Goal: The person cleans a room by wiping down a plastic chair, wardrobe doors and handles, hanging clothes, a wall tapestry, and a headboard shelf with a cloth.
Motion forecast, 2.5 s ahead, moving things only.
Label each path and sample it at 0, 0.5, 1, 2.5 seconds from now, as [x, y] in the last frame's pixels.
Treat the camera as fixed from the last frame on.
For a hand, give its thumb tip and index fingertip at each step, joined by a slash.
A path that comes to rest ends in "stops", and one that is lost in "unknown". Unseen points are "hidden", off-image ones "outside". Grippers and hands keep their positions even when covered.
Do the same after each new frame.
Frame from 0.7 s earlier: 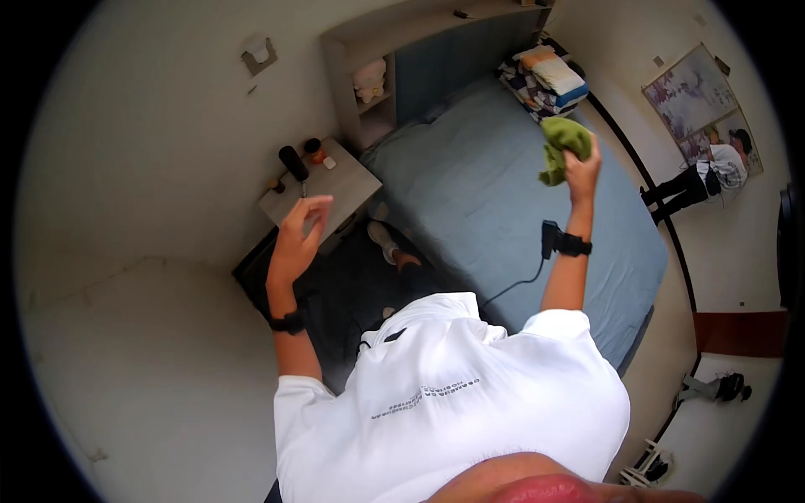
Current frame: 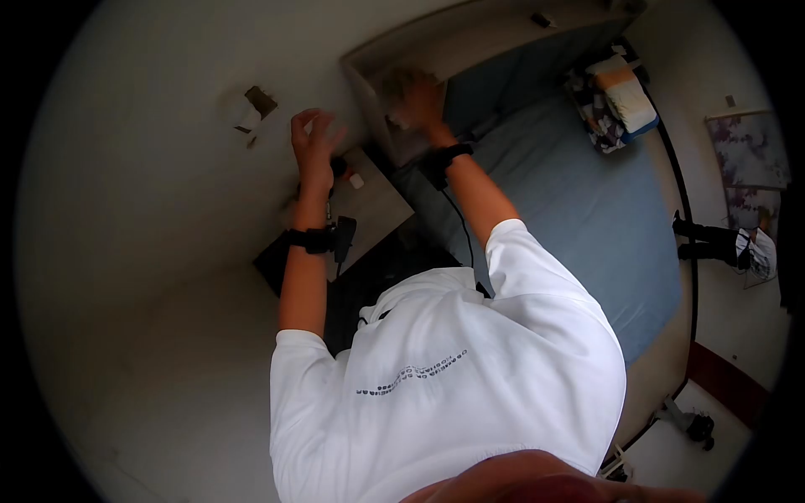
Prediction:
green cleaning cloth: [401, 89] [443, 60] [421, 70] [409, 67]
left hand: [316, 114]/[319, 113] [360, 110]/[355, 83] [377, 98]/[344, 60] [386, 99]/[368, 93]
right hand: [395, 94]/[399, 72] [431, 65]/[429, 55] [420, 81]/[414, 70] [405, 69]/[408, 59]

